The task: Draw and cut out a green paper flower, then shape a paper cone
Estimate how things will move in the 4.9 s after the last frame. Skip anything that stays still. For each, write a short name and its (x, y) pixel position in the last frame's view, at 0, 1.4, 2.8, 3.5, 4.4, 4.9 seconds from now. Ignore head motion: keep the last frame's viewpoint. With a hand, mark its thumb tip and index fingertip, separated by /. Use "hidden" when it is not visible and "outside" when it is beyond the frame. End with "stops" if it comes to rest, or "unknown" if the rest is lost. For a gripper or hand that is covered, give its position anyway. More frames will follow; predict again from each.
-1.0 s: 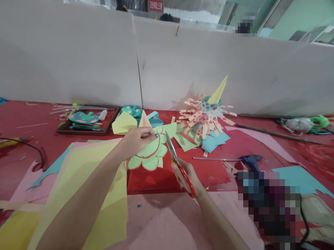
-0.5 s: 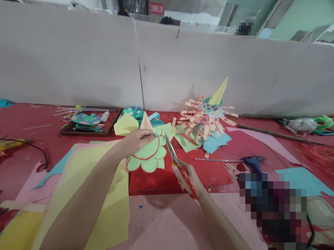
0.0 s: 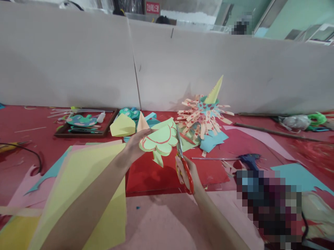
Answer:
green paper flower with red outline: (159, 138) (159, 131) (160, 131) (161, 122) (167, 129) (169, 130)
scissors with red and yellow handles: (182, 157) hidden (183, 156) (181, 151) (187, 150) (189, 149)
green paper offcut: (158, 158) hidden (155, 152) (146, 143) (153, 146) (155, 147)
left hand: (153, 132)/(157, 134) (173, 132)/(174, 137) (174, 133)/(175, 143) (175, 122)/(176, 132) (183, 128)/(183, 137) unknown

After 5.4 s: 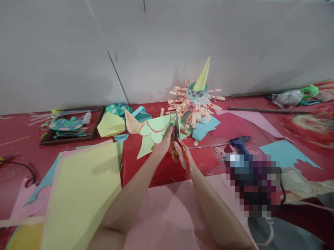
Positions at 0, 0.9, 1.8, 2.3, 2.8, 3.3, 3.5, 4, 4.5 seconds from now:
green paper flower with red outline: (158, 127) (157, 128) (153, 119) (153, 117) (154, 112) (154, 111) (154, 111) (154, 111) (160, 110)
green paper offcut: (146, 147) (146, 148) (145, 146) (145, 145) (145, 144) (145, 144) (145, 143) (145, 143) (147, 137)
left hand: (172, 124)/(174, 133) (172, 125)/(174, 133) (172, 123)/(169, 133) (170, 123)/(168, 132) (167, 122)/(165, 130) (167, 122)/(165, 131) (167, 122)/(165, 130) (166, 121)/(164, 131) (174, 128)/(172, 130)

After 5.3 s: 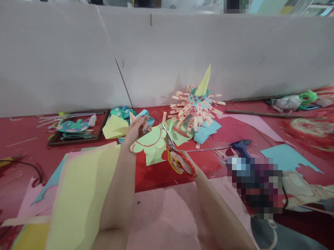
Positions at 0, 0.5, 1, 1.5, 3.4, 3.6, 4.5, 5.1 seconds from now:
green paper flower with red outline: (150, 141) (165, 143) (175, 139) (174, 141) (167, 142) (168, 143) (167, 148) (162, 148)
scissors with red and yellow handles: (174, 149) (178, 153) (181, 156) (182, 158) (181, 155) (181, 155) (182, 153) (179, 149)
green paper offcut: (155, 156) (151, 152) (157, 151) (157, 152) (154, 156) (153, 158) (150, 161) (151, 164)
left hand: (146, 116)/(147, 120) (163, 129)/(159, 130) (167, 130)/(164, 132) (166, 129)/(164, 131) (166, 126)/(165, 127) (167, 128)/(167, 129) (169, 132)/(171, 133) (165, 133)/(168, 133)
right hand: (171, 152)/(175, 162) (172, 151)/(176, 159) (172, 152)/(177, 156) (172, 151)/(177, 156) (171, 151)/(172, 153) (172, 151)/(172, 151) (174, 149)/(172, 151) (172, 150)/(174, 154)

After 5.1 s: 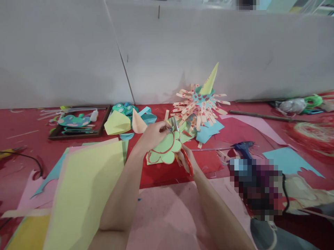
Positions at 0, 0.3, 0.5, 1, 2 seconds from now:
green paper flower with red outline: (164, 146) (161, 145) (160, 145) (158, 144) (169, 140)
scissors with red and yellow handles: (181, 147) (180, 146) (180, 146) (181, 146) (187, 143)
green paper offcut: (153, 161) (153, 162) (153, 162) (160, 161) (160, 161)
right hand: (174, 148)/(176, 152) (175, 149)/(178, 153) (175, 148)/(179, 154) (175, 147)/(181, 154) (180, 146)/(182, 142)

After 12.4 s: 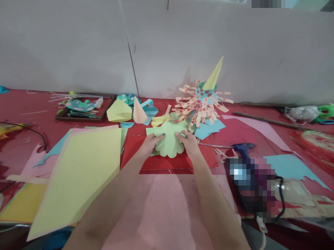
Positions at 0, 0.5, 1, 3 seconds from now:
green paper flower with red outline: (170, 140) (170, 135) (169, 135) (168, 156)
left hand: (166, 134)/(166, 135) (167, 136)/(168, 136) (164, 135)/(159, 140) unknown
right hand: (176, 133)/(178, 135) (179, 130)/(181, 132) (178, 135)/(180, 138) (176, 158)/(175, 154)

